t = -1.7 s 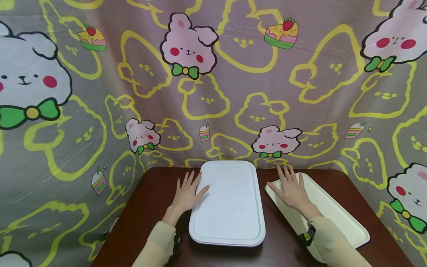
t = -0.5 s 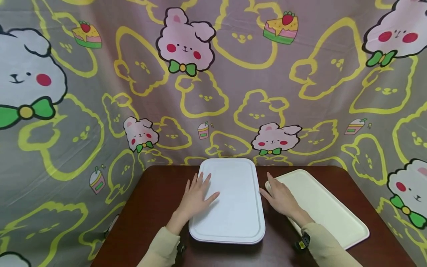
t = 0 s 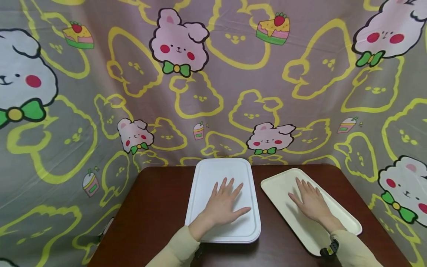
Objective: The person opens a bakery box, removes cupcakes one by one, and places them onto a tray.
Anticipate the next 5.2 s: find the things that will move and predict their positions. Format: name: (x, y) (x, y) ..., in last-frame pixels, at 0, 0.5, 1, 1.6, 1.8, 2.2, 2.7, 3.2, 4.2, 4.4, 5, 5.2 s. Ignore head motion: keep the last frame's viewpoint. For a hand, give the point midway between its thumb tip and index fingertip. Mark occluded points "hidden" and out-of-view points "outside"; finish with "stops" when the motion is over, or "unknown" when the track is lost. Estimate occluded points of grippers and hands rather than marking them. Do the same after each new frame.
left hand: (246, 196) (277, 216) (310, 242) (307, 236) (307, 236) (307, 232) (303, 223) (302, 220) (297, 215) (298, 215) (304, 212) (289, 205)
right hand: (293, 187) (313, 196) (314, 202) (314, 202) (314, 202) (315, 203) (316, 204) (317, 206) (314, 208) (315, 209) (306, 200) (299, 196)

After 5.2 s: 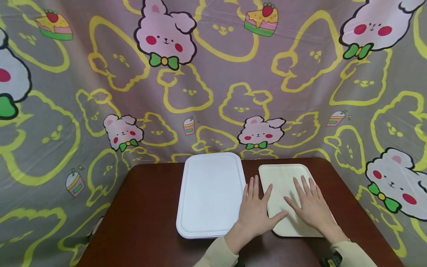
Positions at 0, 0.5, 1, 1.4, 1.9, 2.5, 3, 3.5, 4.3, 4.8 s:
white plastic box lid: (214, 193) (214, 193) (214, 193) (214, 193) (214, 193) (215, 192) (210, 191) (204, 191) (184, 194) (173, 196)
left hand: (279, 199) (230, 187) (191, 180) (182, 181) (184, 185) (185, 185) (181, 184) (174, 181) (154, 185) (149, 192)
right hand: (289, 190) (272, 184) (260, 176) (248, 182) (242, 188) (244, 185) (238, 178) (234, 178) (214, 179) (200, 183)

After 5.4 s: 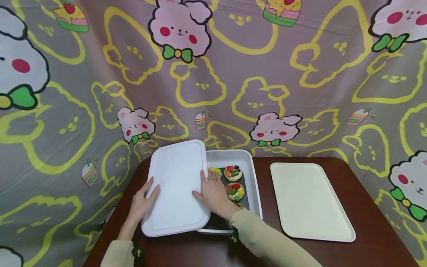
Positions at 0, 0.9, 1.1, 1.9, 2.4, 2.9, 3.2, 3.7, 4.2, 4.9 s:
white plastic box lid: (177, 187) (165, 192) (162, 191) (156, 196) (161, 194) (164, 195) stops
left hand: (154, 183) (147, 191) (145, 190) (142, 195) (147, 193) (149, 194) (150, 196) (152, 196) (153, 197) (171, 187)
right hand: (197, 181) (184, 191) (181, 191) (175, 197) (180, 195) (183, 200) (184, 205) (185, 209) (183, 213) (194, 174)

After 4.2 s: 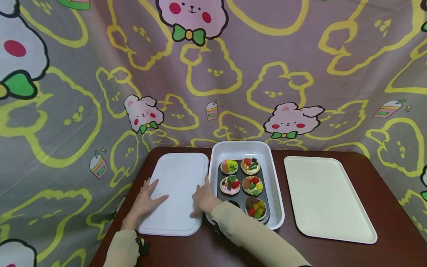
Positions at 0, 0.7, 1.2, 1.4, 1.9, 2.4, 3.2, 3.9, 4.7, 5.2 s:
cupcake with cream, strawberry and dark berries: (251, 165) (251, 165) (251, 165) (251, 165) (251, 165) (251, 165) (251, 164) (254, 157) (258, 152) (270, 157)
left hand: (162, 189) (180, 180) (206, 194) (214, 201) (221, 206) unknown
right hand: (193, 207) (205, 168) (230, 161) (236, 162) (244, 165) (247, 168) (247, 166) (248, 156) (256, 150) (267, 154)

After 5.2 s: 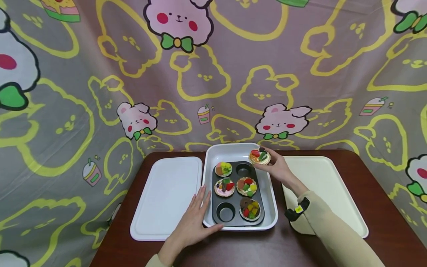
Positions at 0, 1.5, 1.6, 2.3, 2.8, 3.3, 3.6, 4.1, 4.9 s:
cupcake with cream, strawberry and dark berries: (260, 156) (313, 165) (316, 165) (323, 162) stops
right hand: (258, 155) (310, 165) (314, 165) (324, 162) (327, 163) (326, 157) (302, 162) (264, 181) (245, 186)

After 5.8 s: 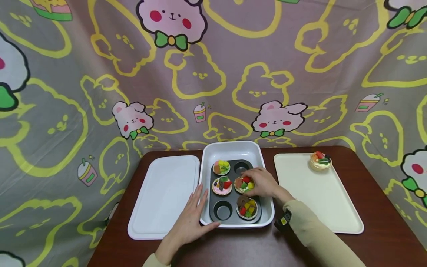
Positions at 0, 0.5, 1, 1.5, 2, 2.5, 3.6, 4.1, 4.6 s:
cupcake with brown cookie, red and yellow fruit: (244, 184) (245, 183) (245, 177) (246, 175) (249, 166) (256, 163) (274, 161) (284, 160) (287, 160)
right hand: (243, 186) (244, 186) (242, 179) (241, 177) (244, 167) (254, 161) (274, 157) (284, 157) (287, 158)

